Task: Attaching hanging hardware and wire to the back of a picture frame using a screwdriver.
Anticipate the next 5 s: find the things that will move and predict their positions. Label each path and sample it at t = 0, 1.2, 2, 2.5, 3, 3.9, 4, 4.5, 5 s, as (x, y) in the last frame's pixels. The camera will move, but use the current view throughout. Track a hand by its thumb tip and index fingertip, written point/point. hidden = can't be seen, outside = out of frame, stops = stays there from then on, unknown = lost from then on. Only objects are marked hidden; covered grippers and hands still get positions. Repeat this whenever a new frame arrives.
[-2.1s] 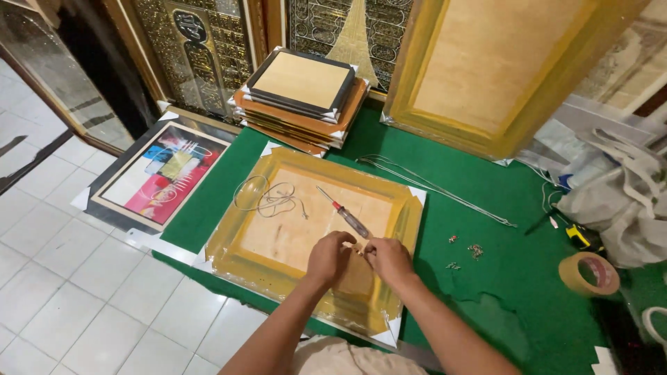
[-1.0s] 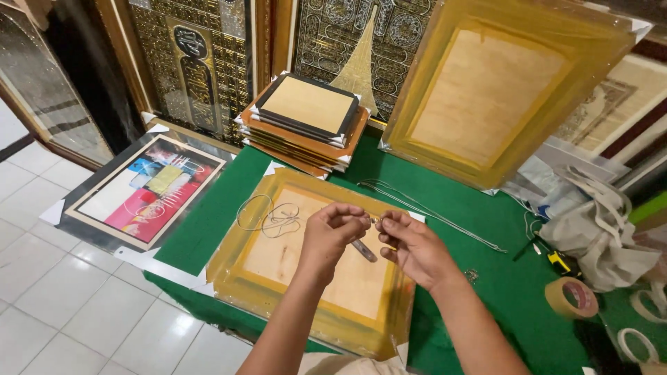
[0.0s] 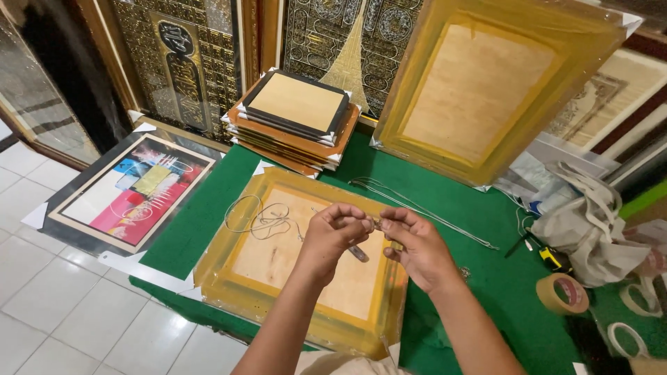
small metal D-ring hanger: (376, 222) (384, 229) (465, 267) hidden hidden hidden hidden hidden hidden
small metal D-ring hanger: (443, 258) (443, 258) (443, 258) (443, 258) (443, 258) (379, 223) (367, 218) (346, 217) (360, 217)
left hand: (370, 224)/(363, 215) (378, 231)/(352, 218) (421, 269)/(422, 262) (427, 302)/(434, 273) (433, 288)/(441, 273) (380, 228)/(382, 220) (366, 224)/(371, 213) (347, 222)/(347, 209) (360, 221)/(363, 211)
right hand: (380, 225)/(381, 215) (387, 230)/(418, 233) (466, 270)/(473, 264) (483, 260)/(479, 254) (447, 258)/(448, 256) (383, 223)/(373, 218) (368, 221)/(362, 215) (347, 214)/(344, 212) (363, 213)/(356, 221)

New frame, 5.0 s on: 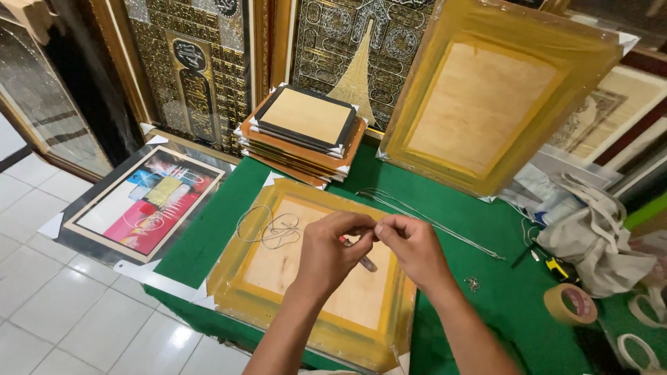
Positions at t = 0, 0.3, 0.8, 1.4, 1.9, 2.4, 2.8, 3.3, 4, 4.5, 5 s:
small metal D-ring hanger: (374, 230) (379, 228) (388, 219) (380, 225) (375, 233) (376, 235) (376, 235) (376, 238) (376, 232) (373, 233) (377, 239)
left hand: (375, 234)/(377, 224) (377, 234)/(380, 225) (388, 217)/(389, 212) (380, 225)/(381, 227) (375, 232)/(375, 235) (376, 235)/(377, 238) (375, 236)/(376, 241) stops
right hand: (377, 226)/(370, 234) (385, 227)/(377, 234) (397, 222)/(390, 220) (383, 227)/(379, 231) (380, 231)/(381, 237) (382, 235)/(385, 239) (381, 233)/(384, 238) (384, 237)/(380, 240) (378, 238)/(376, 227) (378, 232)/(378, 224) (382, 239)/(379, 233)

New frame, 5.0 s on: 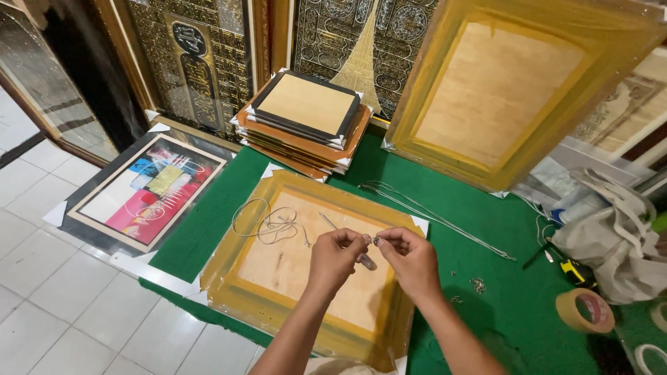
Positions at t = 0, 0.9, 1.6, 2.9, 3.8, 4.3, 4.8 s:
small metal D-ring hanger: (375, 241) (345, 254) (351, 253) (343, 253) (359, 254) (357, 254) (408, 282)
small metal D-ring hanger: hidden hidden (358, 251) (361, 282) stops
left hand: (370, 240)/(370, 246) (343, 254)/(344, 263) (351, 249)/(354, 255) (341, 252)/(342, 260) (359, 250)/(356, 255) (355, 251)/(355, 254) (390, 277)/(383, 266)
right hand: (380, 241)/(378, 234) (370, 284)/(364, 280) (360, 255)/(358, 251) (365, 285)/(361, 278) (363, 255)/(358, 257) (362, 256)/(357, 259) (409, 281)/(407, 283)

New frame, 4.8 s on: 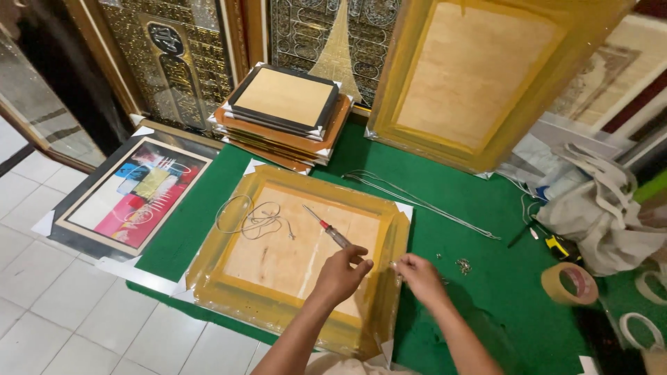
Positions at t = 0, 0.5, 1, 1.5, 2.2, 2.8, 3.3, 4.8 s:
small metal D-ring hanger: (394, 268) (463, 262) hidden hidden hidden hidden hidden hidden
small metal D-ring hanger: (348, 270) (348, 270) (348, 270) (348, 270) (350, 262) (349, 228) (357, 233) (441, 273)
left hand: (372, 263)/(367, 253) (437, 286)/(429, 279) (402, 274)/(402, 276) (326, 274)/(329, 270) (343, 262)/(344, 265) (341, 233)/(342, 229) (348, 233)/(350, 231) (403, 272)/(402, 268)
right hand: (394, 267)/(393, 269) (465, 267)/(464, 270) (452, 256)/(449, 258) (351, 274)/(346, 268) (354, 261)/(353, 257) (354, 227)/(350, 224) (360, 234)/(354, 232) (442, 270)/(440, 274)

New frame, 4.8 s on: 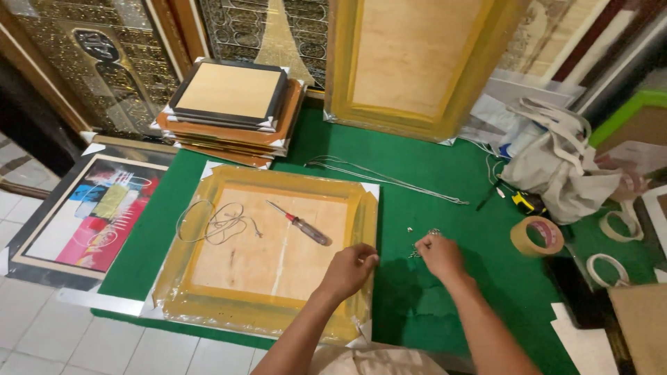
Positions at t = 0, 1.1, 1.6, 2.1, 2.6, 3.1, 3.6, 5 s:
small metal D-ring hanger: (410, 229) (390, 228) (321, 232) (310, 212) (324, 212) (313, 216) (312, 218) (314, 225)
left hand: (376, 255)/(376, 251) (361, 242)/(364, 239) (321, 238)/(324, 229) (309, 221)/(309, 207) (312, 217)/(315, 212) (312, 221)/(302, 207) (308, 222)/(311, 227) (310, 229)/(313, 233)
right hand: (419, 246)/(417, 249) (389, 228)/(387, 227) (322, 232)/(322, 215) (309, 211)/(311, 195) (330, 212)/(341, 197) (319, 212)/(343, 196) (318, 221)/(327, 200) (320, 228)/(331, 209)

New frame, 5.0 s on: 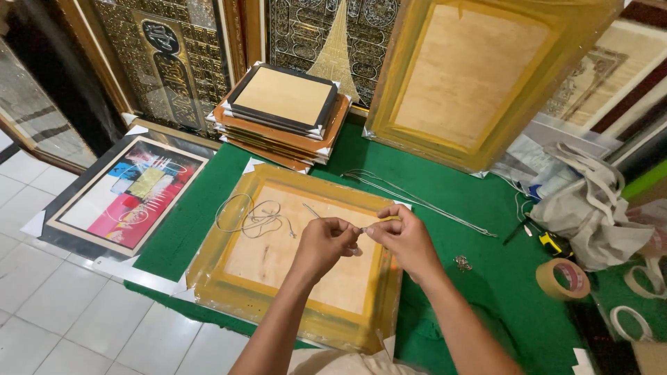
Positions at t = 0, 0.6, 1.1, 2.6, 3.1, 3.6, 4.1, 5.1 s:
small metal D-ring hanger: (363, 230) (362, 230) (337, 252) (344, 251) (344, 248) (349, 250) (352, 251) (460, 260)
small metal D-ring hanger: hidden (365, 230) (360, 265) (349, 257) stops
left hand: (360, 233)/(360, 237) (350, 231)/(347, 239) (335, 251)/(332, 258) (340, 251)/(340, 256) (341, 248)/(338, 254) (350, 249)/(345, 249) (355, 251)/(349, 250) (410, 280)/(405, 273)
right hand: (369, 233)/(379, 218) (374, 227)/(388, 220) (359, 266)/(359, 256) (348, 250)/(341, 243) (347, 250)/(342, 246) (352, 250)/(350, 253) (355, 245)/(352, 247) (462, 264)/(459, 265)

